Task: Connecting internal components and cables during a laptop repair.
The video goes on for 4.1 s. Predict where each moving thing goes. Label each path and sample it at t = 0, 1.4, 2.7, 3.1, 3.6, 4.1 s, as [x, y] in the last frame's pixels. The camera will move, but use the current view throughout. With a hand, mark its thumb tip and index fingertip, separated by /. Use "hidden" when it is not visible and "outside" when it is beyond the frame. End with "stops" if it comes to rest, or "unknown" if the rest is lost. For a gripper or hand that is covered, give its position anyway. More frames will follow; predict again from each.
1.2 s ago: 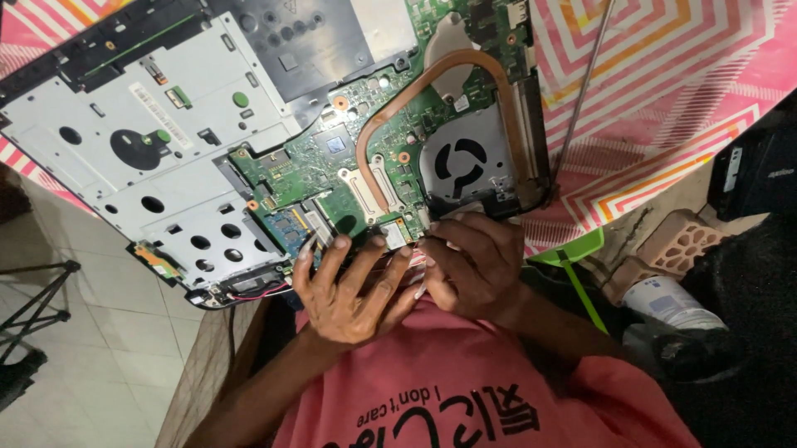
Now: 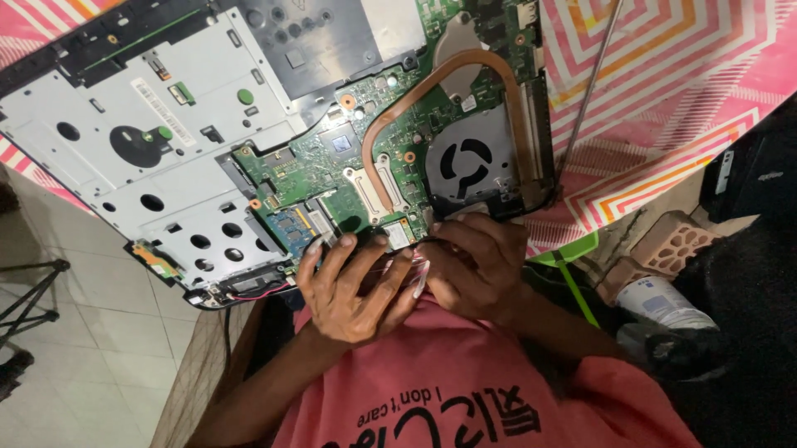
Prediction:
left hand: [415, 283]/[409, 254] [394, 330]/[384, 295] [419, 316]/[429, 266] [416, 292]/[426, 264] [424, 330]/[433, 265] [430, 323]/[437, 250]
right hand: [440, 252]/[424, 249] [463, 249]/[471, 241] [592, 187]/[588, 180] [587, 177]/[587, 174] [588, 180]/[587, 179] [585, 191]/[583, 182]

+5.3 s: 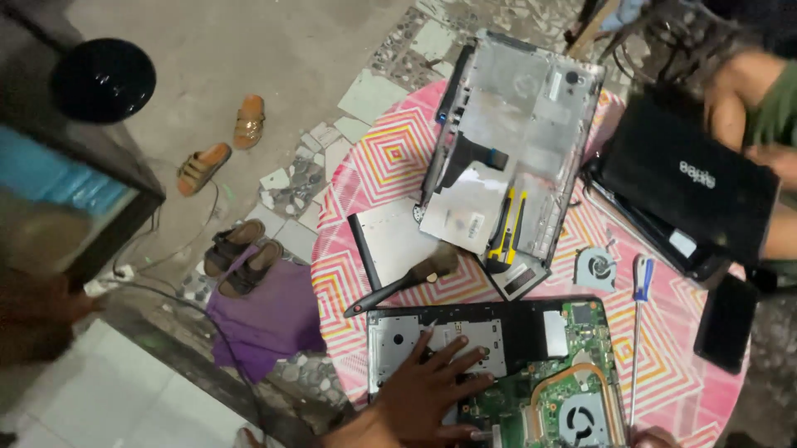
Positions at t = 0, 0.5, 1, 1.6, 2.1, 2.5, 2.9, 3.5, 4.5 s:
small silver laptop cooling fan: [595, 266] [595, 266] [595, 266] [595, 266] [595, 266] [595, 266] [593, 273] [648, 379] [591, 427]
left hand: [479, 430]/[494, 377] outside/[502, 391] outside outside outside outside/[518, 422] [476, 432]/[471, 391] [487, 442]/[480, 400] outside/[566, 429]
right hand: [668, 429]/[664, 424] outside unknown

